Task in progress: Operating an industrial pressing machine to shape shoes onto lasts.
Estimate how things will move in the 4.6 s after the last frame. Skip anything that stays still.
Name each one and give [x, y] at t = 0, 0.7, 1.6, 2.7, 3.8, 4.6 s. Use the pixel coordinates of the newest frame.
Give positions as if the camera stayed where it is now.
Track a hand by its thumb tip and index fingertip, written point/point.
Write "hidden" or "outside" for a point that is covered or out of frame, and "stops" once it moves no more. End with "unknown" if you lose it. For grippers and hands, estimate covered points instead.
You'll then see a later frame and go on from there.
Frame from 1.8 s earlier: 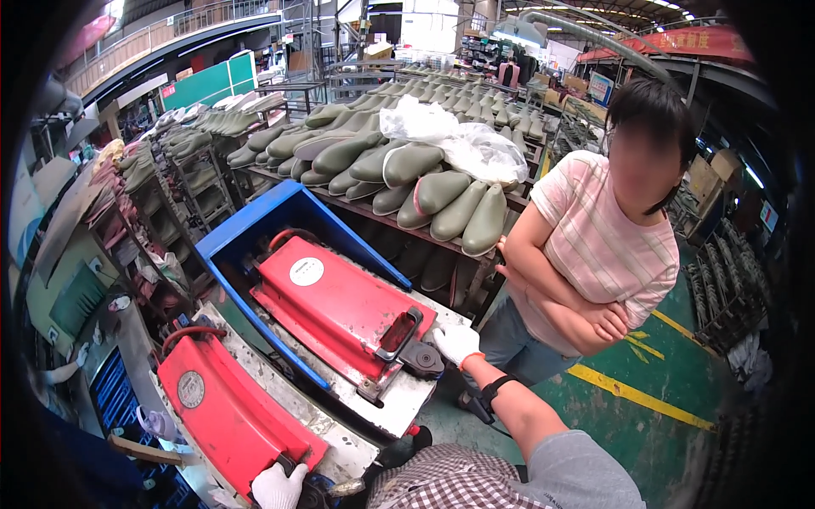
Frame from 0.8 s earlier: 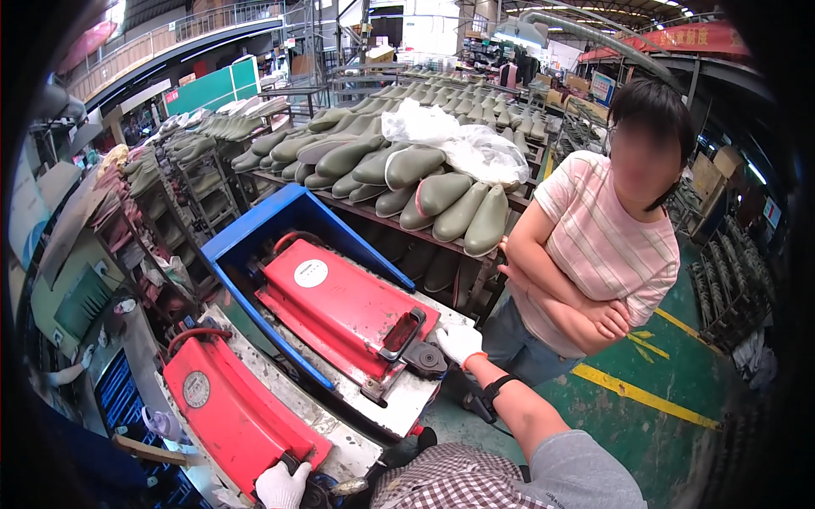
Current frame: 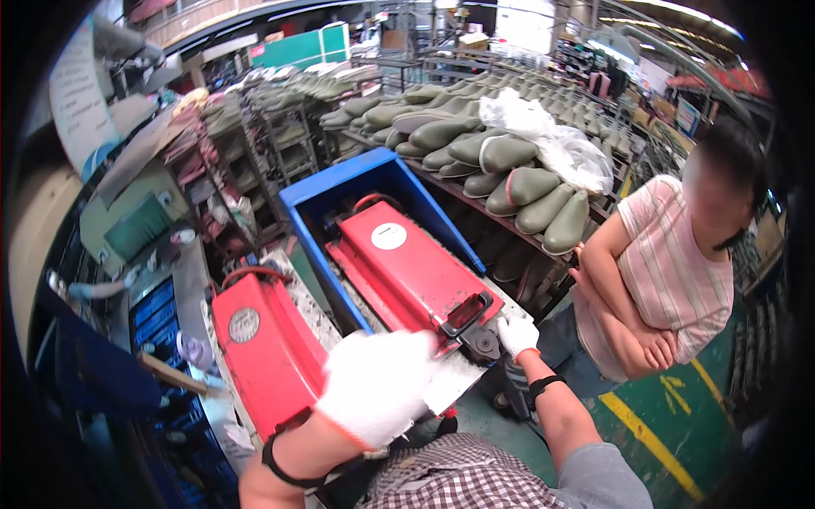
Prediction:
red press lid: [414, 274] [414, 274] [406, 279] [422, 184] [423, 185] [410, 194]
black shoe on green last: hidden hidden hidden [403, 278] [404, 277] [415, 298]
left hand: [430, 371]/[417, 368] [507, 363]/[528, 326] [468, 328]/[476, 319] [392, 249]/[390, 206] [392, 248]/[391, 203] [397, 255]/[392, 212]
right hand: [499, 320]/[502, 325] [499, 316]/[505, 319] [487, 380]/[496, 354] [418, 318]/[423, 276] stops

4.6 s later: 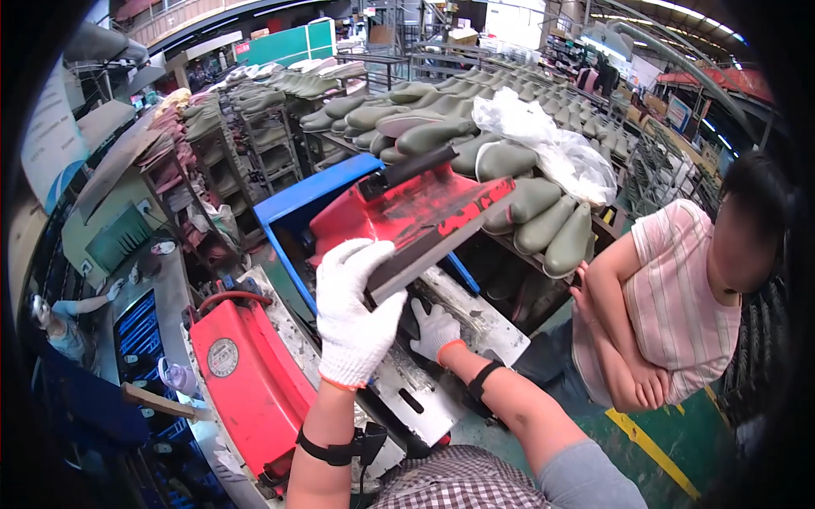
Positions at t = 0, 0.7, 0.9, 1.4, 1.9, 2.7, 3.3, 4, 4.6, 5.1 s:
red press lid: [405, 219] [409, 214] [405, 217] [415, 190] [392, 190] stops
black shoe on green last: [410, 318] [407, 305] [408, 312] [410, 338] [412, 371] [386, 412] [279, 433] outside outside outside
left hand: [390, 297]/[384, 250] [388, 292]/[384, 247] [387, 296]/[385, 253] [406, 286]/[382, 228] [381, 391]/[394, 375] [363, 441]/[377, 413] [287, 470]/[291, 460] outside outside outside
right hand: [413, 345]/[419, 300] [414, 338]/[420, 295] [412, 344]/[420, 300] [423, 322]/[428, 277] [437, 376]/[418, 380] [465, 392]/[466, 370] [468, 397]/[468, 378] [476, 391]/[471, 376] [503, 361]/[498, 343] [509, 359]/[504, 341]

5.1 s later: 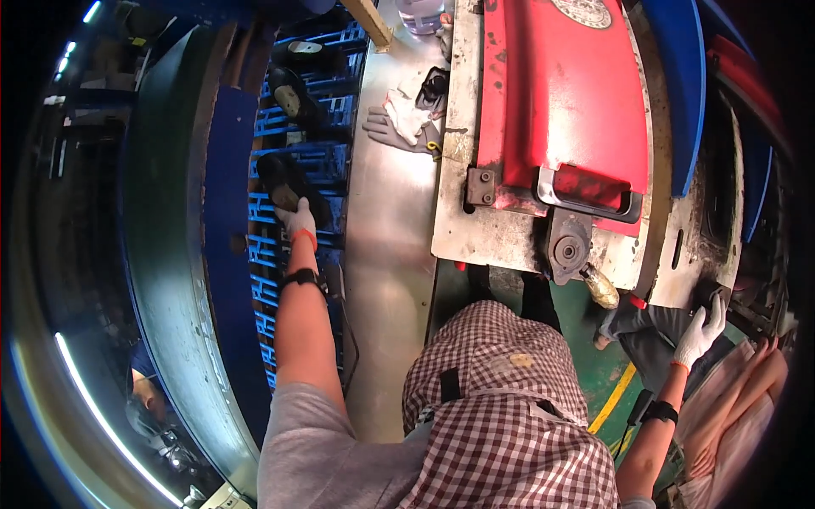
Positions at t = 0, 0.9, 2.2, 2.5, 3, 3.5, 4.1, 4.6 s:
red press lid: [570, 104] [574, 82] hidden hidden hidden hidden hidden hidden
black shoe on green last: hidden hidden [580, 88] [490, 166] [307, 252] [307, 194] hidden hidden
metal cam latch lever: [570, 249] [568, 258] [559, 273] stops
left hand: [302, 196]/[274, 206] [604, 222]/[584, 202] [564, 176]/[582, 65] [437, 203]/[486, 174] [295, 239]/[297, 234] [303, 206]/[295, 214] [639, 259]/[657, 240] [645, 276]/[665, 246]
right hand: [705, 308]/[718, 294] [546, 285]/[532, 297] [566, 122]/[597, 73] [555, 230]/[548, 154] [638, 280]/[638, 248] [630, 312]/[640, 290] [683, 291]/[706, 295] [678, 279]/[706, 272]

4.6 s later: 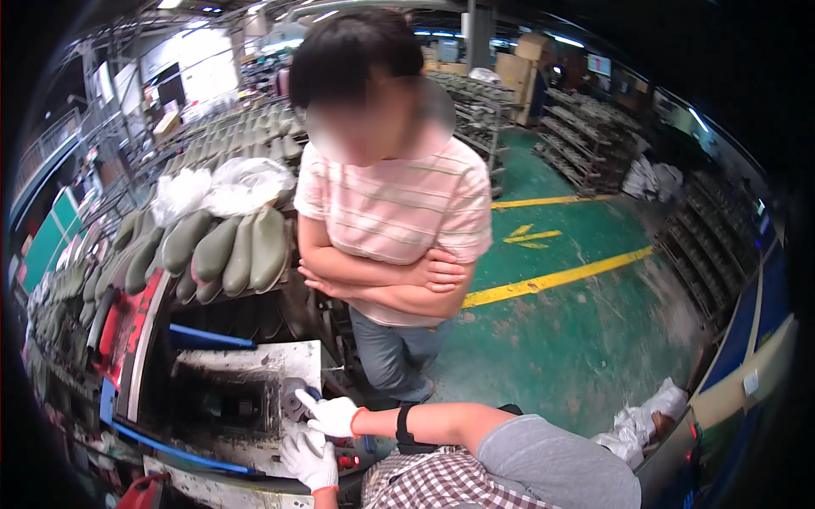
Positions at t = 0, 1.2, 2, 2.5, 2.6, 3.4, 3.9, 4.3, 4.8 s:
left hand: [331, 446]/[301, 433] [340, 443]/[315, 425] [339, 441]/[315, 425] [339, 439]/[314, 424] [339, 435]/[313, 420] [334, 437]/[309, 424] [73, 275]/[73, 275] [248, 376]/[225, 349] [338, 447]/[330, 439]

